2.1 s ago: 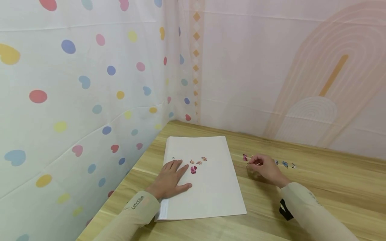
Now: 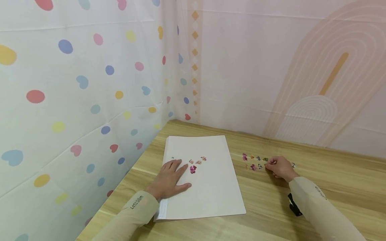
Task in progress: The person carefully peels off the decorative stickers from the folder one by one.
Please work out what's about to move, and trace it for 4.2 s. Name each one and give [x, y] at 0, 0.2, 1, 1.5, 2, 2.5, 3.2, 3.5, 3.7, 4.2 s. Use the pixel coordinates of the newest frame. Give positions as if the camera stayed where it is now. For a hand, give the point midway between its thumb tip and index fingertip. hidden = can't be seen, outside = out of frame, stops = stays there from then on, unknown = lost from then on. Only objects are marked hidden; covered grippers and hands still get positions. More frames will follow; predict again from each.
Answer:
right hand: [256, 166] [256, 166] [247, 160] [213, 157] [196, 158] stops

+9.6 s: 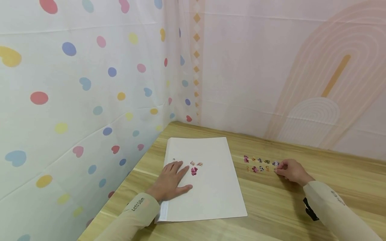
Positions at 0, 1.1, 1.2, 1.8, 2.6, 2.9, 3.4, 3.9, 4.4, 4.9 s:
right hand: [267, 171] [266, 171] [265, 170] [227, 160] [190, 162] stops

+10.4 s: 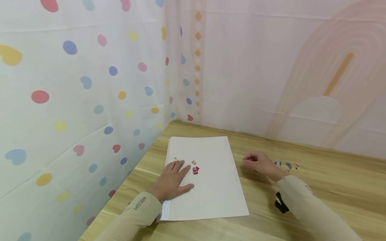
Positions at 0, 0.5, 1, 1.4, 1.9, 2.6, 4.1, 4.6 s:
magenta cartoon sticker: [195, 170] [195, 170] [194, 171] [195, 170] [195, 170] [194, 171] [217, 165] [249, 163]
right hand: [234, 161] [195, 165] [188, 167] [187, 167] [189, 167] [188, 168] [209, 163] [239, 161]

